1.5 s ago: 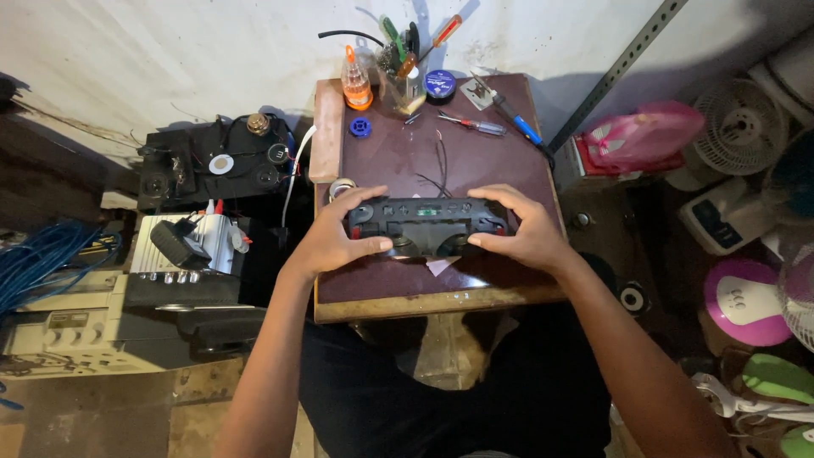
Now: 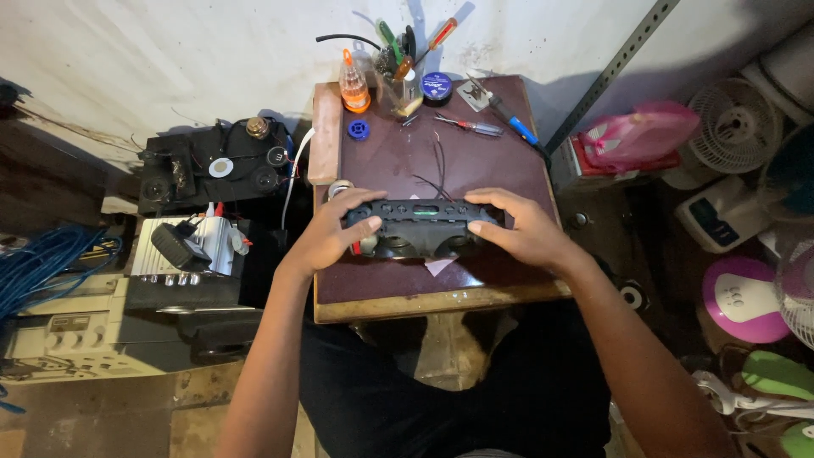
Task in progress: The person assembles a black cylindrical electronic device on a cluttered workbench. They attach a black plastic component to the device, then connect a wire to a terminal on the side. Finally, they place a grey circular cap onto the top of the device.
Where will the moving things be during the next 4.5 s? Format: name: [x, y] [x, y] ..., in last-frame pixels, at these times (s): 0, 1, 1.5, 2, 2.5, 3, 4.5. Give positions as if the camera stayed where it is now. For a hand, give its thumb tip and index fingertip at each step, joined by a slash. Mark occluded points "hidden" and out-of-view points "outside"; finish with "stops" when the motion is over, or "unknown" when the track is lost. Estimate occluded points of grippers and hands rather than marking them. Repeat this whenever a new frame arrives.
black plastic button panel: [425, 211] [425, 217] [424, 214] [426, 216] [427, 226] [428, 229] [427, 233]
left hand: [381, 220]/[385, 193] [388, 248]/[387, 198] [388, 249]/[387, 200] [389, 251]/[386, 202] [389, 251]/[389, 211] [390, 253]/[400, 223] [390, 259]/[381, 201]
right hand: [474, 228]/[465, 200] [468, 246]/[465, 198] [466, 244]/[465, 195] [468, 248]/[466, 198] [468, 256]/[465, 203] stops

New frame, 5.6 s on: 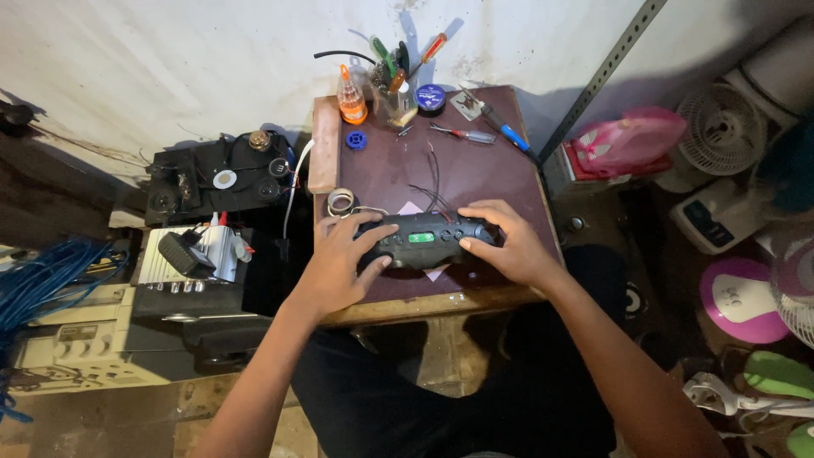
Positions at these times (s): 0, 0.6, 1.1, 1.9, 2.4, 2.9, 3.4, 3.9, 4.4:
black plastic button panel: [421, 238] [422, 239] [423, 242] [422, 240] [423, 241] [421, 243] [420, 250] [420, 265] [421, 273]
left hand: [389, 258]/[396, 225] [388, 273]/[386, 214] [390, 276]/[385, 217] [390, 276]/[387, 216] [389, 276]/[386, 217] [390, 276]/[372, 201] [391, 274]/[384, 219] [392, 284]/[384, 220] [365, 286]/[380, 217]
right hand: [463, 241]/[459, 211] [464, 246]/[460, 211] [463, 261]/[460, 215] [463, 266]/[459, 211] [465, 267]/[461, 208] [464, 265]/[460, 210] [460, 263]/[472, 229] [468, 267]/[469, 261] [486, 265]/[469, 270]

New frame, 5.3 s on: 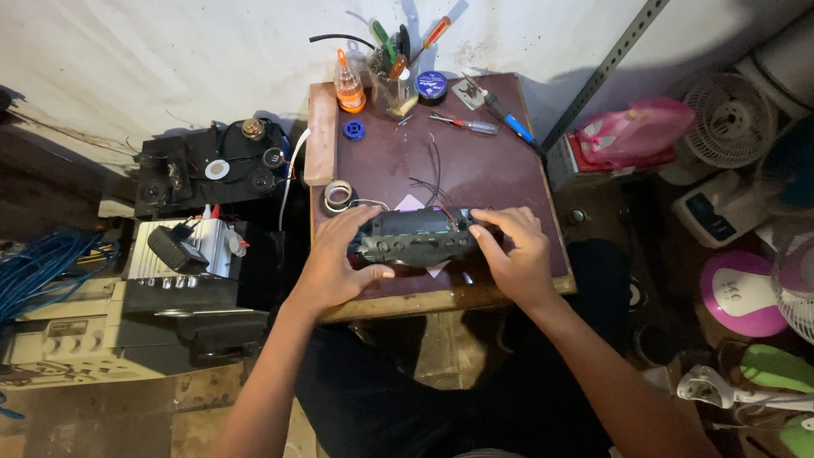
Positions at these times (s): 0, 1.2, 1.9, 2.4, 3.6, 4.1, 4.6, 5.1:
black plastic button panel: [417, 246] [421, 232] [423, 226] [420, 218] [421, 210] stops
left hand: [395, 277]/[380, 210] [389, 259]/[383, 210] [385, 242]/[382, 202] [383, 234]/[382, 204] [383, 244]/[381, 200] [386, 245]/[381, 200] [380, 239]/[386, 197] [384, 234]/[390, 211]
right hand: [472, 226]/[473, 212] [475, 221]/[464, 208] [462, 242]/[458, 200] [460, 236]/[457, 197] [463, 233]/[457, 190] [463, 233]/[457, 188] [464, 235]/[459, 191] [463, 228]/[460, 189]

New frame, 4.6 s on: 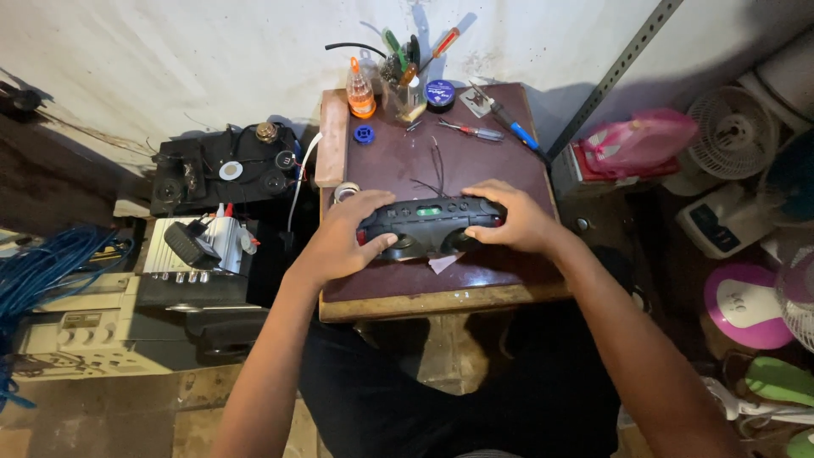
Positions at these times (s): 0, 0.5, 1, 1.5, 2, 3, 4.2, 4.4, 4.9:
left hand: [389, 238]/[395, 197] [392, 233]/[399, 210] [393, 233]/[395, 212] [393, 234]/[390, 210] [393, 240]/[378, 184] [394, 240]/[375, 182] [378, 231]/[362, 192] [382, 235]/[360, 195] [371, 220]/[360, 191]
right hand: [470, 237]/[466, 194] [469, 229]/[466, 191] [469, 229]/[473, 206] [467, 231]/[473, 203] [467, 234]/[469, 188] [468, 232]/[469, 186] [482, 237]/[485, 182] stops

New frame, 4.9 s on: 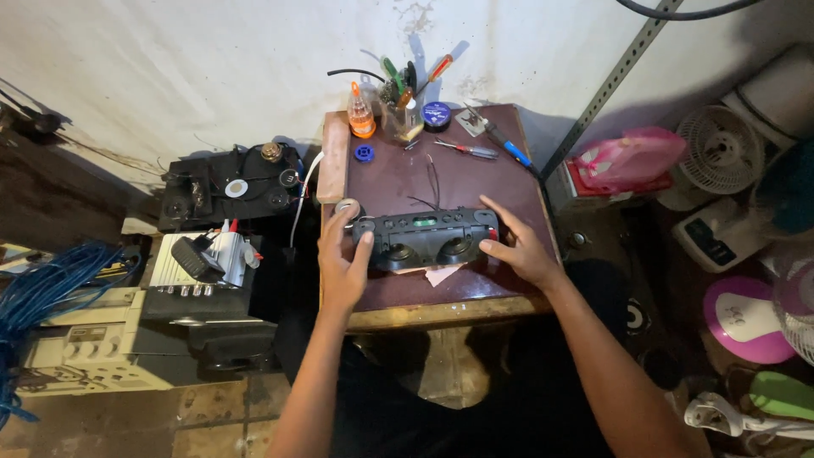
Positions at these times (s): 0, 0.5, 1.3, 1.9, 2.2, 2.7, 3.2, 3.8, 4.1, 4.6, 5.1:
black plastic button panel: [425, 223] [443, 221] [440, 225] [425, 226] [425, 228] [424, 230] [425, 232] [426, 231] [424, 233] [424, 230] [502, 179]
left hand: [369, 234]/[359, 207] [458, 232]/[462, 201] [462, 247]/[468, 208] [391, 235]/[387, 202] [385, 253]/[381, 215] [391, 261]/[389, 220] [393, 263]/[391, 220] [394, 259]/[373, 206] [402, 277]/[364, 208] [402, 272]/[364, 207] [402, 277]/[368, 219]
right hand: [475, 245]/[479, 198] [479, 248]/[483, 200] [467, 244]/[468, 209] [466, 245]/[466, 210] [467, 250]/[467, 212] [467, 251]/[467, 212] [466, 251]/[465, 213] [468, 251]/[467, 210] [468, 255]/[462, 208] [462, 254]/[459, 211] [513, 213]/[530, 184]

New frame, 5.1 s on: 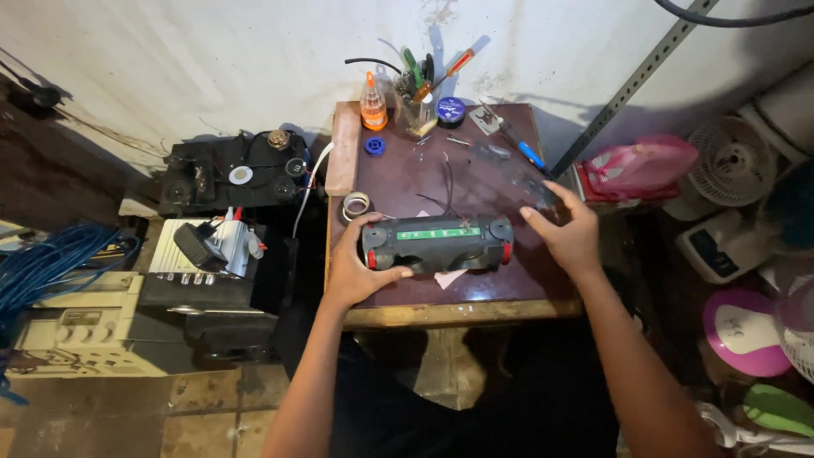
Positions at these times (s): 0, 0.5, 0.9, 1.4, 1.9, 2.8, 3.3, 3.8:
black cylindrical speaker: [436, 246] [437, 245] [438, 245] [435, 246] [435, 245] [440, 248] [434, 241] [432, 164]
black plastic button panel: [515, 179] [493, 200] [495, 199] stops
left hand: [410, 275]/[378, 214] [411, 275]/[379, 216] [413, 275]/[381, 216] [412, 273]/[380, 217] [412, 275]/[380, 217] [415, 286]/[382, 221] [394, 254]/[366, 200] [477, 171]/[455, 62]
right hand: [525, 215]/[544, 186] [526, 217]/[527, 204] [525, 219]/[524, 206] [473, 252]/[467, 233] [476, 251]/[474, 220] [489, 276]/[497, 210] [480, 276]/[492, 212] [446, 239]/[466, 185]

